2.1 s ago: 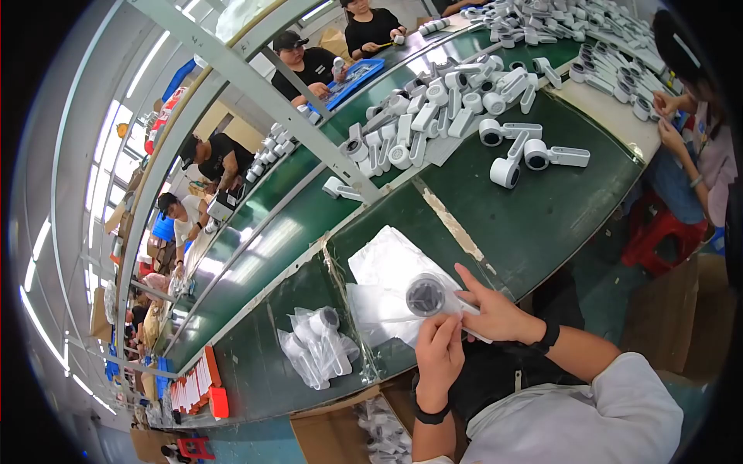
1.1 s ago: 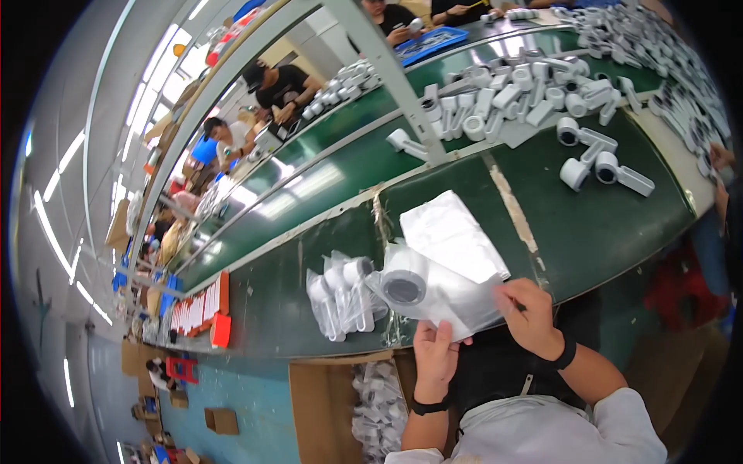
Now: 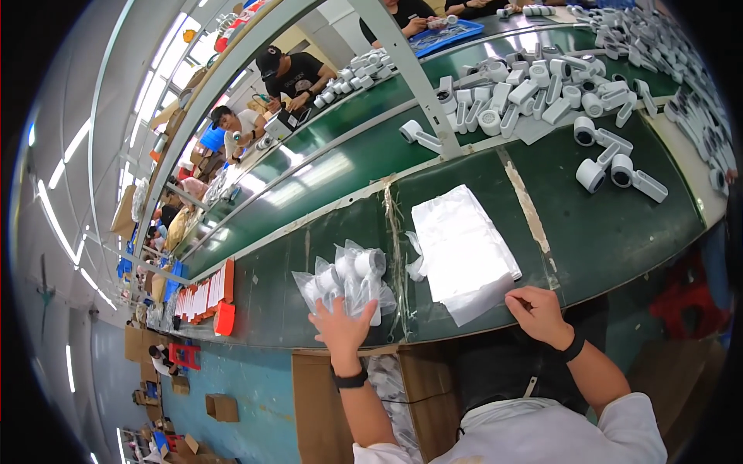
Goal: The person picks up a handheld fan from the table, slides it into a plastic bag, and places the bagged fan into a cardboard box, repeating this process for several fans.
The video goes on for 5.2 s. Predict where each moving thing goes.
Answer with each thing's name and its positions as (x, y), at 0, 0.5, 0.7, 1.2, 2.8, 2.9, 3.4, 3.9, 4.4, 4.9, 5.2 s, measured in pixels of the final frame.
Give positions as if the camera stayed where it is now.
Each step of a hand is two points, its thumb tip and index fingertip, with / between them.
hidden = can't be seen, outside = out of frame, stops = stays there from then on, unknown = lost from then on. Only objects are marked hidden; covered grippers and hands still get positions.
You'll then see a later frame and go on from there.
bunch of bagged white fans: (351, 281) (346, 281) (344, 280) (344, 282) (385, 452) (385, 453) hidden hidden hidden hidden hidden
white handheld fan: (634, 176) (634, 176) (634, 176) (634, 176) (634, 176) (634, 176) (634, 176) (634, 176) (621, 187) (571, 241) (538, 262)
left hand: (372, 306)/(338, 302) (372, 304)/(340, 304) (371, 303)/(340, 301) (369, 302)/(343, 303) (407, 455)/outside (407, 456)/outside (334, 407)/(330, 404) (461, 317)/(457, 306) (482, 299)/(477, 284) (475, 289)/(473, 284) (464, 281)/(462, 275)
right hand: (510, 300)/(510, 297) (511, 304)/(512, 301) (515, 301)/(514, 299) (518, 300)/(517, 297) (540, 284)/(538, 278) (538, 284)/(537, 278) (521, 299)/(520, 298) (607, 228)/(611, 216) (634, 209)/(636, 193) (578, 267)/(577, 249) (528, 302)/(532, 270)

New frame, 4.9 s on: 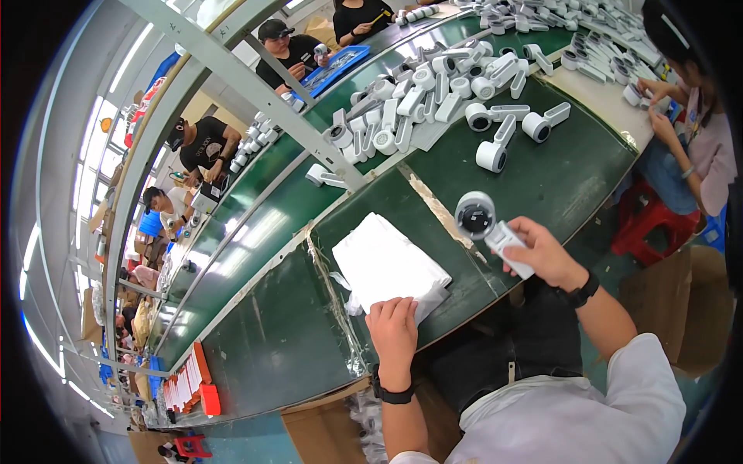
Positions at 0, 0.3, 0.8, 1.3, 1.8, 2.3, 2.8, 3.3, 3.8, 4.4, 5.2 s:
white handheld fan: (489, 229) (460, 261) (414, 264) (425, 249) (429, 250) (452, 333) (430, 308) (433, 266) (374, 301) (302, 342) (303, 350)
white handheld fan: hidden hidden (545, 152) (545, 152) (545, 152) (545, 152) (545, 152) (545, 152) (545, 152) (551, 153) (483, 243)
clear plastic bag: (426, 302) (416, 305) (412, 318) (404, 314) (410, 311) (417, 304) (414, 303) (435, 275) (382, 305) (302, 342) (303, 352)
left hand: (413, 304)/(409, 301) (398, 301)/(394, 296) (398, 302)/(390, 290) (387, 304)/(373, 293) (378, 308)/(373, 301) (394, 300)/(396, 295) (406, 308)/(405, 302) (463, 332)/(460, 324) (403, 325)/(393, 305) (323, 358)/(297, 362) (417, 314)/(413, 309)
right hand: (505, 250)/(499, 233) (463, 301)/(459, 270) (413, 304)/(418, 267) (422, 289)/(427, 262) (434, 287)/(439, 256) (477, 333)/(454, 278) (448, 322)/(436, 293) (440, 282)/(440, 251) (440, 290)/(435, 286) (567, 157)/(563, 130) (496, 265)/(496, 247)

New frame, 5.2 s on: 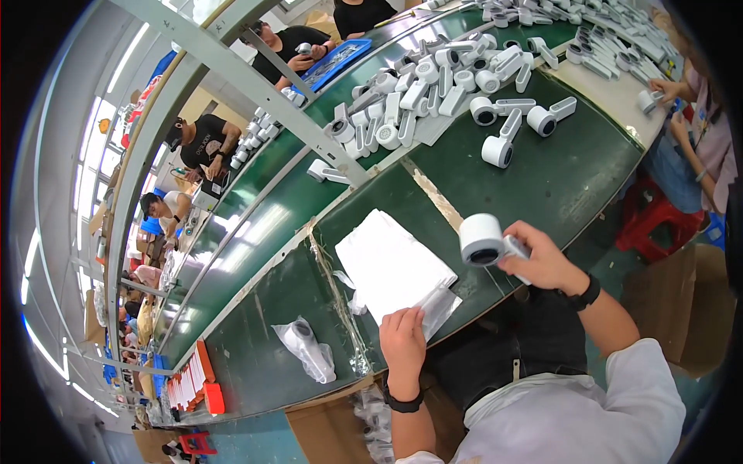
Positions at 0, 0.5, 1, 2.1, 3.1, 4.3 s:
white handheld fan: (492, 244) (435, 283) (436, 265) (444, 326) (433, 289) (311, 346)
clear plastic bag: (434, 311) (423, 318) (420, 320) (421, 312) (434, 295) (313, 348)
left hand: (422, 313)/(418, 308) (406, 308)/(403, 301) (377, 316)/(376, 305) (408, 310)/(410, 304) (428, 322)/(415, 307) (301, 379)/(280, 383)
right hand: (503, 264)/(503, 245) (431, 317)/(436, 283) (432, 293)/(439, 269) (464, 333)/(439, 288) (439, 299)/(430, 277) (518, 208)/(515, 192)

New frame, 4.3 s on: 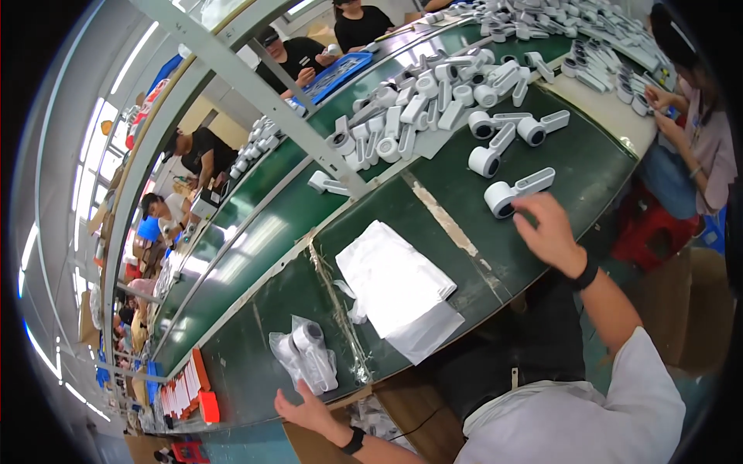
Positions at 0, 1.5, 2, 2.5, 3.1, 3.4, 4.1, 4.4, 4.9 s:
white handheld fan: (514, 194) (445, 274) (449, 266) (471, 263) (449, 322) (439, 306) (423, 297) (423, 299) (398, 310)
clear plastic bag: (425, 332) (432, 322) (435, 310) (438, 310) (441, 318) (436, 314) (426, 301) (425, 305) (402, 314)
left hand: (301, 383)/(280, 387) (424, 317)/(418, 309) (416, 317)/(411, 310) (412, 314)/(407, 305) (415, 314)/(414, 306) (412, 316)/(414, 311) (440, 323)/(428, 301) (428, 334)/(424, 311) (428, 340)/(418, 317)
right hand: (521, 217)/(518, 201) (437, 309)/(448, 280) (446, 300)/(454, 271) (475, 295)/(482, 261) (472, 332)/(447, 283) (455, 322)/(444, 284) (434, 311)/(434, 274) (443, 298)/(439, 277) (441, 299)/(431, 290)

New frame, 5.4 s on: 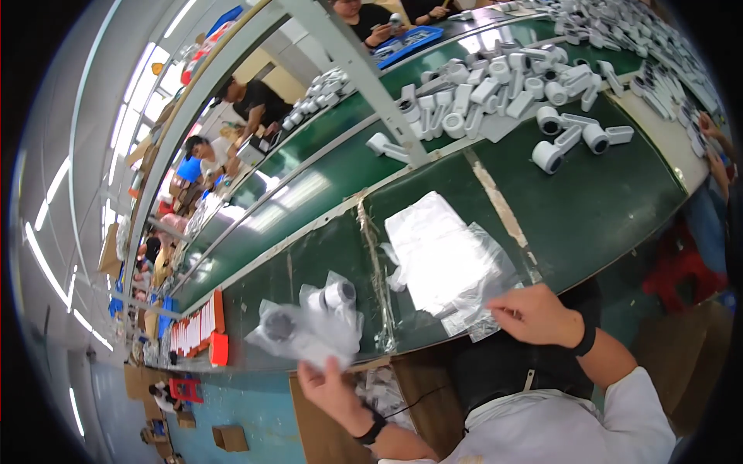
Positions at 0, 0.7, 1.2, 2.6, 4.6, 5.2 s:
white handheld fan: (554, 151) (546, 154) (539, 169) (526, 336) (377, 313) (287, 341)
clear plastic bag: (482, 284) (482, 284) (489, 296) (485, 282) (389, 314) (288, 341)
left hand: (327, 357)/(303, 352) (344, 336)/(326, 328) (494, 323)/(493, 316) (457, 291)/(458, 289) (399, 336)/(390, 317) (298, 357)/(282, 358)
right hand: (497, 316)/(491, 308) (561, 159)/(549, 136) (546, 191)/(549, 173) (546, 348)/(528, 282) (493, 311)/(489, 305) (511, 280)/(508, 277)

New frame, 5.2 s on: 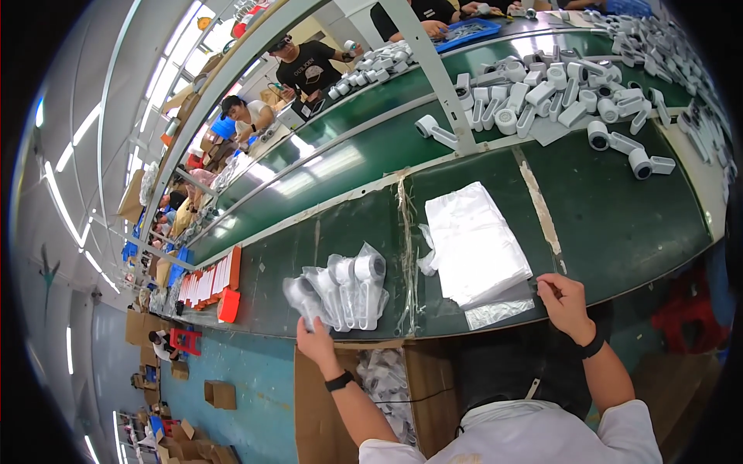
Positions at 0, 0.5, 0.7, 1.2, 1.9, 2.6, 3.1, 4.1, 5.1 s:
white handheld fan: (306, 302) (315, 285) hidden hidden hidden hidden hidden hidden hidden
bunch of bagged white fans: hidden (348, 285) (348, 283) (348, 281) (307, 331) (380, 446) (393, 453) hidden hidden
white handheld fan: (649, 165) (649, 165) (649, 165) (649, 165) (649, 165) (649, 165) (649, 165) (649, 165) (577, 246)
clear plastic bag: (306, 302) (315, 285) hidden hidden hidden hidden hidden hidden hidden
clear plastic bag: (499, 311) (499, 311) (499, 311) (499, 311) (499, 311) (499, 311) (499, 311) (510, 305) (502, 283)
left hand: (313, 320)/(297, 318) (375, 304)/(340, 296) (371, 304)/(341, 294) (370, 298)/(340, 296) (329, 353)/(305, 357) (396, 448)/(383, 457) (447, 448)/(433, 448) (500, 318)/(499, 309) (493, 297)/(491, 284)
right hand: (543, 284)/(540, 280) (543, 287)/(542, 282) (544, 289)/(543, 284) (545, 289)/(544, 284) (551, 286)/(550, 282) (569, 272)/(567, 265) (567, 272)/(566, 265) (626, 217)/(626, 202) (572, 272)/(580, 244)

